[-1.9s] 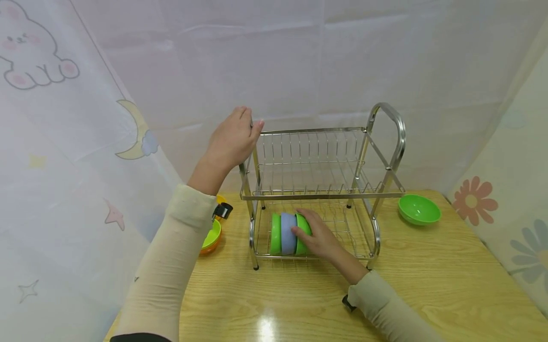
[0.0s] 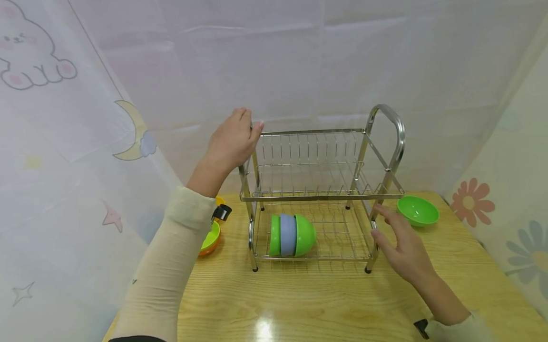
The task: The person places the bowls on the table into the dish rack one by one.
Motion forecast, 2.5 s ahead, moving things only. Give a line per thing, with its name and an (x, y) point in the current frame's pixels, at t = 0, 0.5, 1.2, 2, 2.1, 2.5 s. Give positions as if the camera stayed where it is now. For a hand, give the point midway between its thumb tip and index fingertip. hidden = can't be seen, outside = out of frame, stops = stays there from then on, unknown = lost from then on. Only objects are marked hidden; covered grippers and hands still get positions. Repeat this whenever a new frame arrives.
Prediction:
right hand: (380, 219) (406, 210) (420, 205) stops

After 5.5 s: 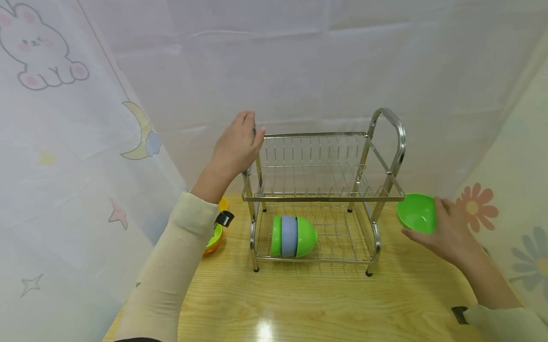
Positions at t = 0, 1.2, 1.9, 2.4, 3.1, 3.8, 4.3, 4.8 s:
green plastic bowl: (419, 214) (389, 235) (358, 243) (344, 251) (336, 255) (340, 244) (344, 249) (359, 242)
left hand: (264, 119) (292, 181) (331, 245) (336, 256) (334, 256) (339, 248) (341, 256) (331, 240)
right hand: (426, 215) (396, 236) (362, 245) (348, 253) (343, 257) (353, 230) (350, 237) (362, 233)

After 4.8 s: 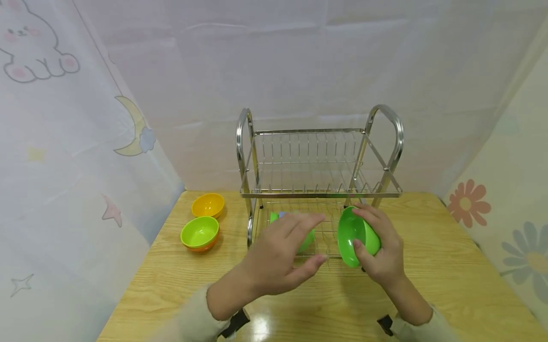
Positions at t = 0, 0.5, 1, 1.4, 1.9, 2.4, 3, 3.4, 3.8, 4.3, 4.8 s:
green plastic bowl: (357, 237) (350, 233) (338, 233) (330, 233) (325, 234) (321, 233) (318, 233) stops
left hand: (331, 235) (299, 177) (278, 139) (269, 123) (264, 120) stops
right hand: (360, 228) (352, 224) (339, 222) (329, 222) (321, 223) (316, 223) (313, 224) (309, 227) (313, 221) (320, 217) (322, 218)

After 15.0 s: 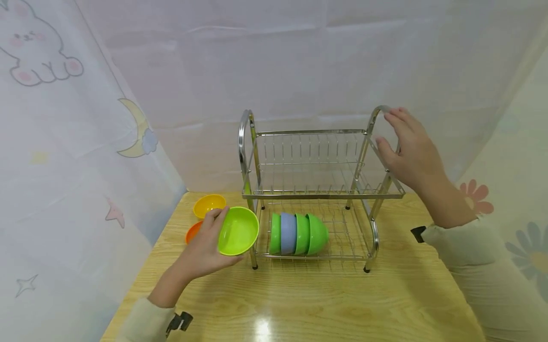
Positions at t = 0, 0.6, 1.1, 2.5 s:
lime-yellow plastic bowl: (238, 231) (258, 235) (277, 236) (312, 236)
left hand: (241, 233) (262, 236) (281, 237) (315, 241)
right hand: (389, 126) (379, 189) (340, 223) (325, 222)

